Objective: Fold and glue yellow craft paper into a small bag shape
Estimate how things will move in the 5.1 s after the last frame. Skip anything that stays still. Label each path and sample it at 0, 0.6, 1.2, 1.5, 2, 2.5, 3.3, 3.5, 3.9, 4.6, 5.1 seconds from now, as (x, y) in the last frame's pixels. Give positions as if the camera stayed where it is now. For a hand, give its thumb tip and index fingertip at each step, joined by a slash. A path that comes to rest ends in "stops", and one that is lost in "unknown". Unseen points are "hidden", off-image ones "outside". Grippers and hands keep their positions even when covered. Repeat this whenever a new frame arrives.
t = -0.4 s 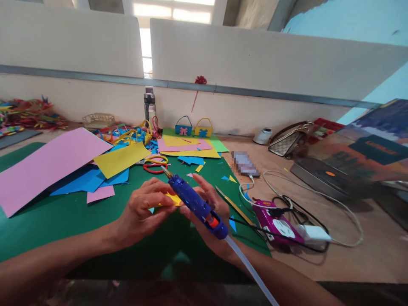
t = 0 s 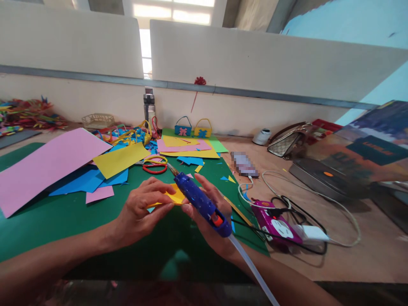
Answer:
blue hot glue gun: (201, 203) (192, 206) (200, 203) (201, 200) (201, 199) (205, 196) (192, 206) (194, 207) (208, 200) (223, 178) (217, 168)
folded yellow paper bag: (175, 196) (174, 199) (174, 198) (174, 196) (175, 194) (172, 191) (174, 195) (174, 196) (177, 194) (179, 203) (179, 207)
left hand: (173, 202)/(177, 207) (178, 207)/(176, 212) (172, 202)/(173, 207) (174, 206)/(177, 197) (166, 195)/(166, 200) (149, 168)/(146, 185) (178, 205)/(177, 210) (177, 204)/(177, 211) (173, 201)/(175, 205) (144, 167)/(143, 183) (167, 199)/(181, 181)
right hand: (184, 204)/(194, 174) (181, 208)/(187, 177) (185, 204)/(191, 175) (185, 202)/(192, 174) (186, 201)/(192, 174) (187, 199)/(196, 172) (183, 205)/(187, 177) (183, 206)/(188, 176) (189, 202)/(197, 174) (199, 186)/(201, 181) (196, 179)/(198, 175)

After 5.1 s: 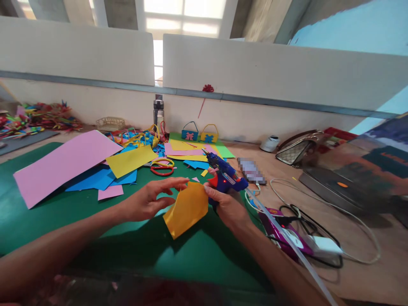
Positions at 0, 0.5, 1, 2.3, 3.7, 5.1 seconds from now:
blue hot glue gun: (224, 173) (217, 172) (211, 189) (206, 191) (216, 194) (214, 216)
folded yellow paper bag: (186, 209) (187, 221) (182, 204) stops
left hand: (175, 200)/(189, 184) (181, 213)/(177, 212) (181, 197)/(173, 199) (190, 201)/(187, 204) (186, 197)/(184, 214) (178, 189)/(179, 196)
right hand: (203, 183)/(205, 179) (199, 181)/(200, 182) (191, 197)/(199, 173) (190, 200)/(197, 176) (195, 200)/(198, 191) (197, 209)/(203, 179)

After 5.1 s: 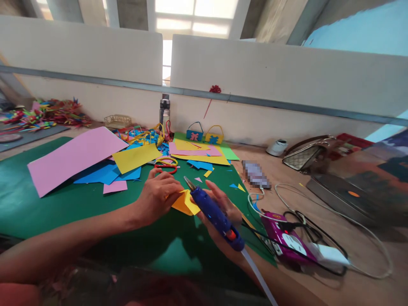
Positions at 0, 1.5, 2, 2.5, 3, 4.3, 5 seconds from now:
blue hot glue gun: (215, 216) (219, 219) (222, 218) (221, 218) (223, 208) (222, 210) (223, 217)
folded yellow paper bag: (186, 203) (190, 209) (191, 205) (186, 205) (189, 220) (188, 216) (190, 216)
left hand: (181, 188)/(182, 194) (186, 197)/(182, 204) (183, 197)/(183, 202) (183, 194)/(183, 199) (187, 205)/(189, 209) (187, 209)/(190, 207) (179, 202)/(185, 203)
right hand: (198, 208)/(206, 179) (198, 210)/(206, 184) (202, 206)/(206, 184) (196, 210)/(201, 193) (198, 206)/(200, 196) (198, 206)/(203, 192) (199, 206)/(209, 184)

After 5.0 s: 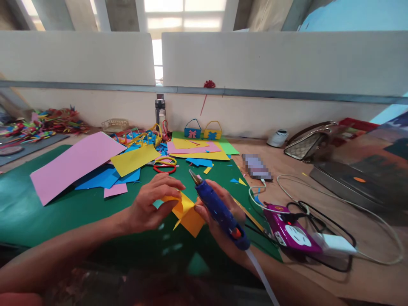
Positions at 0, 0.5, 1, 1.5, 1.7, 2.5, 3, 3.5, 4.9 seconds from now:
blue hot glue gun: (221, 212) (219, 210) (214, 210) (213, 212) (214, 214) (215, 215) (221, 206) (203, 203) (208, 190)
folded yellow paper bag: (188, 214) (187, 213) (186, 212) (186, 213) (186, 214) (186, 217) (182, 215) (177, 223) (180, 203)
left hand: (176, 200)/(181, 201) (180, 209)/(180, 205) (184, 217)/(184, 209) (183, 207)/(184, 205) (183, 208)/(182, 206) (184, 207)/(182, 209) (180, 210)/(182, 214) (184, 213)/(184, 216) (174, 196)/(174, 200)
right hand: (197, 203)/(205, 180) (198, 203)/(206, 179) (196, 203)/(203, 180) (196, 205)/(202, 181) (195, 205)/(202, 183) (191, 209)/(202, 182) (194, 206)/(200, 182) (192, 208)/(193, 172) (218, 194)/(207, 185)

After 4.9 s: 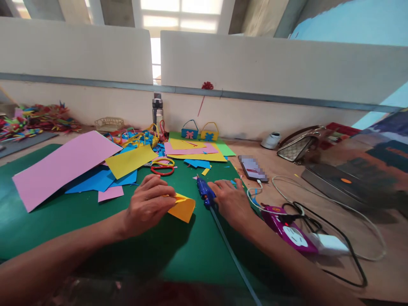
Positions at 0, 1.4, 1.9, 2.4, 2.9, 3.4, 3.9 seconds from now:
folded yellow paper bag: (182, 207) (186, 211) (187, 212) (189, 210) (189, 214) (189, 214) (189, 217)
left hand: (175, 200)/(176, 204) (186, 213)/(186, 217) (184, 212)/(184, 216) (186, 210)/(184, 213) (187, 212)/(188, 215) (187, 212)/(186, 218) (185, 206)/(182, 210)
right hand: (217, 195)/(206, 187) (191, 211)/(190, 218) (192, 211)/(192, 219) (195, 211)/(196, 218) (191, 211)/(190, 216) (191, 211)/(190, 217) (191, 207)/(191, 213)

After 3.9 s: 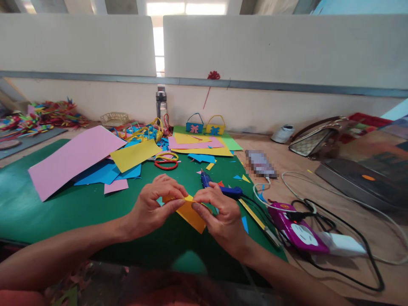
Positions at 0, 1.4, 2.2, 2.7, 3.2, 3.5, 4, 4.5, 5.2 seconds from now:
blue hot glue gun: (215, 187) (215, 187) (215, 187) (215, 187) (215, 187) (215, 187) (215, 187) (213, 188) (245, 188)
folded yellow paper bag: (191, 212) (190, 216) (188, 213) (189, 217) (188, 207) (189, 209) (186, 209) (183, 192) (178, 179)
left hand: (187, 200)/(183, 205) (187, 204)/(187, 210) (184, 207)/(185, 213) (186, 203)/(186, 205) (179, 195)/(177, 190) (181, 197)/(180, 195) (183, 198)/(183, 204) (177, 191)/(178, 193) (172, 196)/(177, 197)
right hand: (193, 202)/(194, 207) (194, 203)/(189, 210) (198, 208)/(190, 215) (198, 202)/(196, 210) (203, 196)/(200, 203) (200, 198)/(198, 205) (198, 201)/(196, 208) (234, 194)/(220, 187) (238, 200)/(234, 203)

